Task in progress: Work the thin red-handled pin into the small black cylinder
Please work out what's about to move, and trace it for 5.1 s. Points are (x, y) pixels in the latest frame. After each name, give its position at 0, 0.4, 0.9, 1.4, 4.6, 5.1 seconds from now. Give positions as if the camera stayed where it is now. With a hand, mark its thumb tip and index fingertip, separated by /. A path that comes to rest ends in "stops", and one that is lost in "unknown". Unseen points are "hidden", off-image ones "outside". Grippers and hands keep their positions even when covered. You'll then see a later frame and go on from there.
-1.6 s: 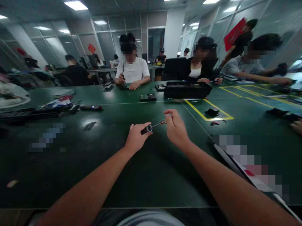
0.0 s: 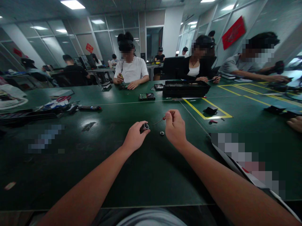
small black cylinder with silver rim: (144, 127) (152, 130) (147, 130) (141, 130) hidden hidden
left hand: (148, 130)/(148, 123) (157, 133)/(154, 123) (165, 135)/(163, 134) (151, 132)/(147, 134) unknown
right hand: (168, 113)/(166, 115) (173, 110)/(170, 112) (172, 111)/(169, 112) (169, 112)/(166, 113) (164, 114)/(162, 115) (161, 115)/(159, 111)

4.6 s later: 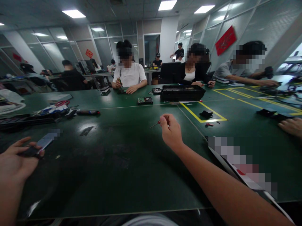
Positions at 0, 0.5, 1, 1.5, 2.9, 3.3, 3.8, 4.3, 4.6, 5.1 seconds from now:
thin red-handled pin tool: (159, 122) (158, 118) (156, 121) (156, 125) (150, 128) (153, 128) stops
small black cylinder with silver rim: hidden (114, 130) (140, 130) (143, 133) (139, 132) (140, 133) stops
right hand: (161, 118)/(159, 119) (158, 119)/(156, 115) (157, 119)/(156, 120) (160, 121)/(158, 121) (152, 127)/(150, 125) (157, 121)/(154, 120) (157, 121)/(153, 121) (155, 123)/(153, 121) (155, 122)/(153, 125) (155, 122)/(154, 126)

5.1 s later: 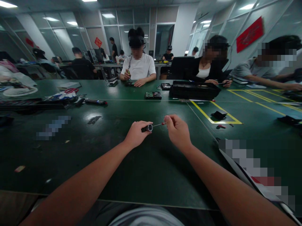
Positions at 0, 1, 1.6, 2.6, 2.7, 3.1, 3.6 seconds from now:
thin red-handled pin tool: (162, 124) (168, 120) (164, 121) (162, 124) (162, 122) (169, 120) (169, 114)
right hand: (166, 117)/(163, 122) (176, 113)/(172, 117) (169, 114)/(167, 118) (168, 117)/(165, 118) (167, 117)/(166, 117) (178, 112)/(174, 116) (172, 114)/(170, 112)

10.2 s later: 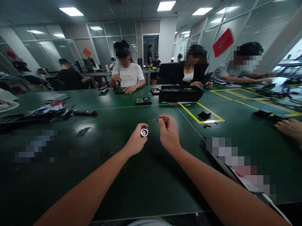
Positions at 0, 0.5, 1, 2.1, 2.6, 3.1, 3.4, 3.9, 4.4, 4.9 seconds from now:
thin red-handled pin tool: (156, 120) (154, 125) (154, 125) (154, 129) (153, 129) (153, 128) (155, 128) (155, 128) (154, 129) (157, 125)
right hand: (160, 119)/(159, 117) (157, 122)/(155, 123) (156, 121)/(155, 123) (157, 121)/(153, 123) (157, 122)/(154, 124) (156, 123)/(154, 119) (159, 119)/(154, 124) (159, 122)/(162, 108) (158, 120)/(155, 120) (164, 117)/(160, 121)

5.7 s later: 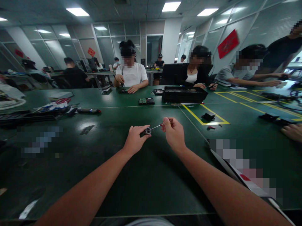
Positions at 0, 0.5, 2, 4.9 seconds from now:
left hand: (149, 135)/(150, 126) (149, 135)/(149, 126) (153, 139)/(152, 135) unknown
right hand: (165, 117)/(162, 123) (163, 119)/(161, 125) (172, 116)/(169, 118) (168, 117)/(165, 120)

